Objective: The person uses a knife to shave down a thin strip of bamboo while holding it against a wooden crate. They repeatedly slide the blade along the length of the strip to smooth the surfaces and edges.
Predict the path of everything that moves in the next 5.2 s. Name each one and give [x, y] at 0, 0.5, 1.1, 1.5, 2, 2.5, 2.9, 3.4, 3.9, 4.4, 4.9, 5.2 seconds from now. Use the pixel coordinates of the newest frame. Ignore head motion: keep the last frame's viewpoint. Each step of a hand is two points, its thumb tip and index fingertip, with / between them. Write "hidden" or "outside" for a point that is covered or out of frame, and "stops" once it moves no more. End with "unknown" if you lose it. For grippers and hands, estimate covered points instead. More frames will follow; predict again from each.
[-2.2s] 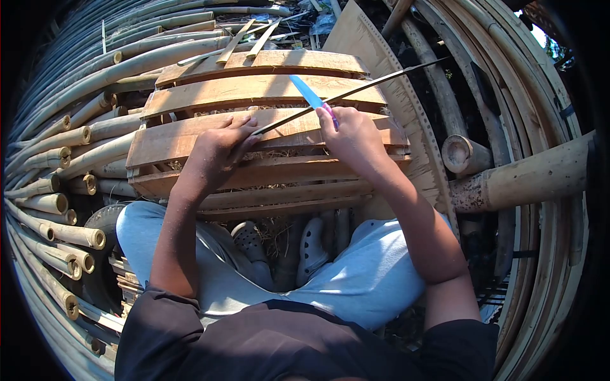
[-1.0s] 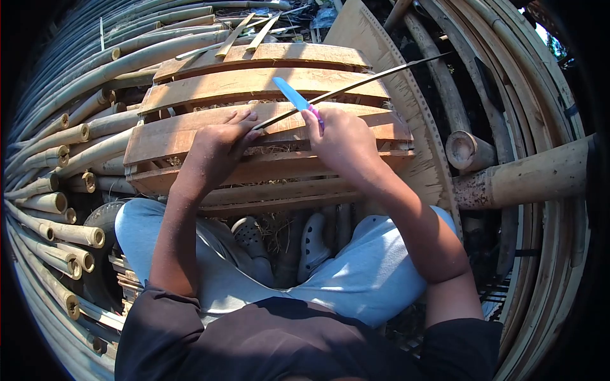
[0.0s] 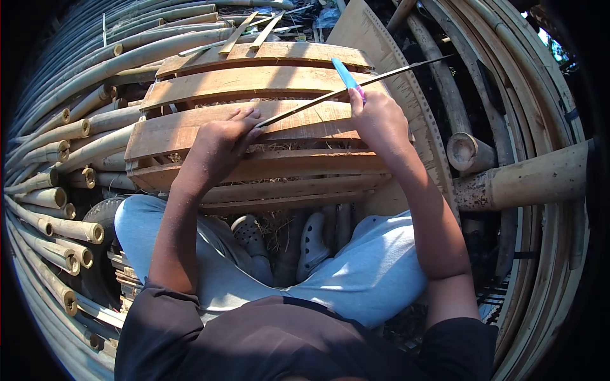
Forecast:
knife with purple handle: [354, 86] [334, 96] [296, 123] [320, 102] [303, 116] [297, 124] [287, 136] [290, 130] [326, 87] [326, 86] [356, 72] [350, 74]
long thin bamboo strip: [293, 111] [294, 110] [295, 110] [295, 110] [296, 109] [296, 109] [297, 110] [295, 110] [293, 111] [288, 112] [283, 108] [283, 103]
left hand: [255, 131]/[257, 117] [255, 131]/[257, 117] [258, 132]/[258, 116] [254, 132]/[257, 118] [259, 131]/[260, 118] [259, 132]/[260, 117] [258, 131]/[260, 116] [256, 133]/[260, 116] [259, 131]/[267, 118] [248, 124]/[245, 118] [212, 154]/[205, 147] [182, 157]/[180, 139]
right hand: [351, 91]/[359, 110] [332, 105]/[339, 123] [300, 130]/[311, 149] [318, 108]/[325, 129] [303, 124]/[311, 147] [297, 133]/[309, 158] [288, 148]/[300, 171] [292, 142]/[307, 164] [322, 103]/[333, 92] [321, 103]/[333, 93] [348, 89]/[361, 77] [347, 89]/[358, 77]

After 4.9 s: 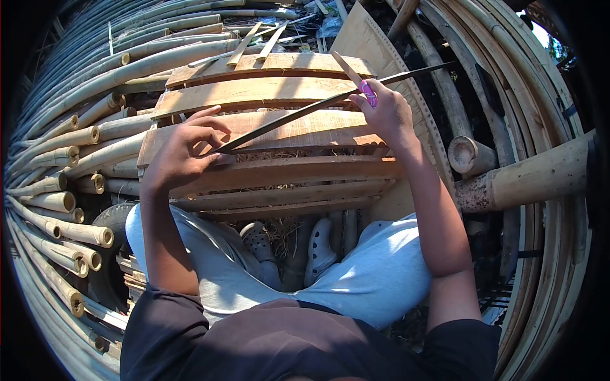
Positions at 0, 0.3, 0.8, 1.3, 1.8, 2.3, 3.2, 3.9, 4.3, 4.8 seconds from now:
knife with purple handle: [358, 82] [353, 84] [305, 121] [374, 75] [361, 93] [338, 104] [360, 96] [366, 93] [342, 103] [363, 89]
long thin bamboo strip: [291, 117] [290, 112] [289, 138] [278, 119] [282, 119] [278, 128] [266, 136] [268, 139] [272, 137] [273, 136]
left hand: [224, 161]/[217, 154] [194, 164]/[193, 147] [258, 156]/[260, 142] [230, 137]/[225, 133] [238, 137]/[238, 130] [251, 145]/[252, 132] [261, 145]/[256, 137] stops
right hand: [352, 98]/[363, 86] [350, 98]/[361, 86] [312, 134]/[318, 124] [373, 82]/[378, 93] [370, 95]/[375, 101] [346, 109]/[350, 114] [367, 99]/[368, 96] [369, 98]/[373, 96] [343, 108]/[347, 107] [362, 93]/[367, 94]

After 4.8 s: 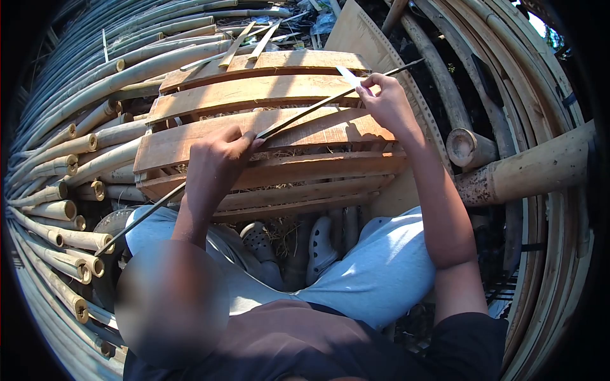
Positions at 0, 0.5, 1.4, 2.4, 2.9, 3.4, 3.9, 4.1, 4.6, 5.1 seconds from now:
knife with purple handle: [356, 84] [334, 100] [334, 102] [339, 100] [364, 90] [332, 105] [324, 111] [359, 96] [368, 96] [359, 99]
right hand: [355, 88]/[361, 89] [336, 102]/[341, 99] [333, 107]/[341, 106] [344, 103]/[352, 102] [362, 96]/[367, 95] [334, 111]/[341, 109] [324, 119]/[331, 113] [359, 100]/[365, 97] [372, 105]/[372, 97] [360, 107]/[363, 103]

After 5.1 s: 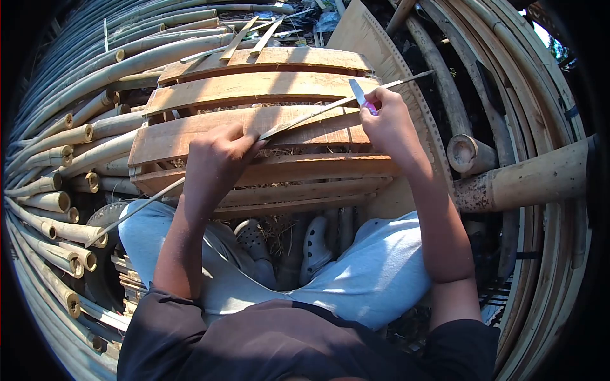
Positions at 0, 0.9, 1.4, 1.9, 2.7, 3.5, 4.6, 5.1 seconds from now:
knife with purple handle: [362, 100] [370, 90] [376, 87] [370, 89] [360, 94] [333, 110] [323, 117] [349, 104]
right hand: [363, 108]/[366, 104] [374, 93]/[379, 107] [378, 85]/[381, 105] [373, 89]/[376, 113] [362, 94]/[371, 120] [339, 112]/[344, 135] [318, 122]/[331, 140] [349, 105]/[351, 131]

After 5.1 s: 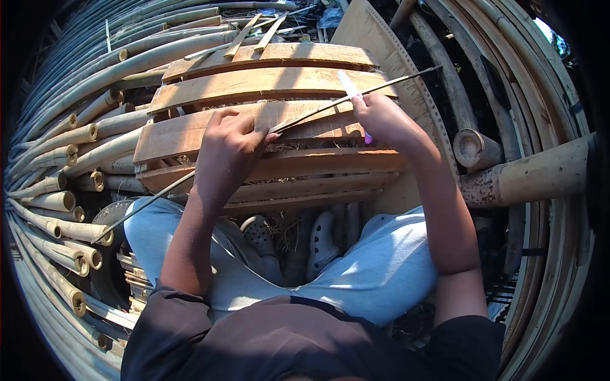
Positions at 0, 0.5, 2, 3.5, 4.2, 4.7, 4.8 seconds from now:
knife with purple handle: [355, 98] [346, 102] [331, 96] [380, 86] [377, 84] [384, 86] [383, 86]
long thin bamboo strip: [274, 130] [272, 132] [248, 126] [254, 137] [258, 134] stops
left hand: [276, 137]/[262, 131] [273, 138]/[262, 129] [251, 131]/[247, 124] [266, 136]/[261, 131] stops
right hand: [355, 99]/[357, 125] [342, 104]/[348, 131] [337, 106]/[342, 112] [384, 87]/[389, 85] [382, 83]/[386, 100] [386, 84]/[397, 103] [385, 84]/[394, 102]

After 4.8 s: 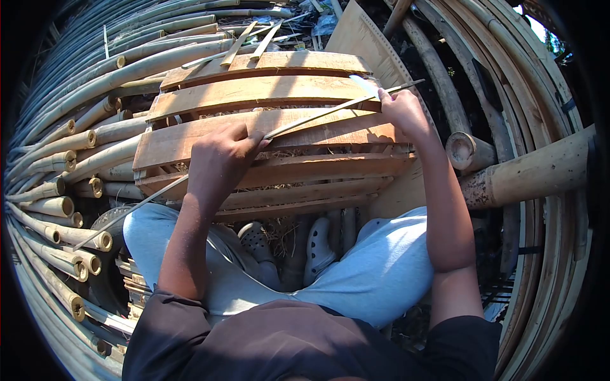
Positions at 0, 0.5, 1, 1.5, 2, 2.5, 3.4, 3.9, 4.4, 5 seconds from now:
knife with purple handle: [376, 92] [330, 108] [320, 111] [367, 89] [352, 92] [351, 92] [303, 116] [307, 113] [362, 92] [331, 107]
right hand: [378, 91]/[387, 108] [334, 109]/[342, 125] [327, 112]/[338, 130] [373, 88]/[376, 109] [353, 93]/[363, 111] [351, 92]/[360, 112] [306, 120]/[319, 137] [311, 117]/[325, 133] [363, 92]/[374, 112] [335, 106]/[347, 129]

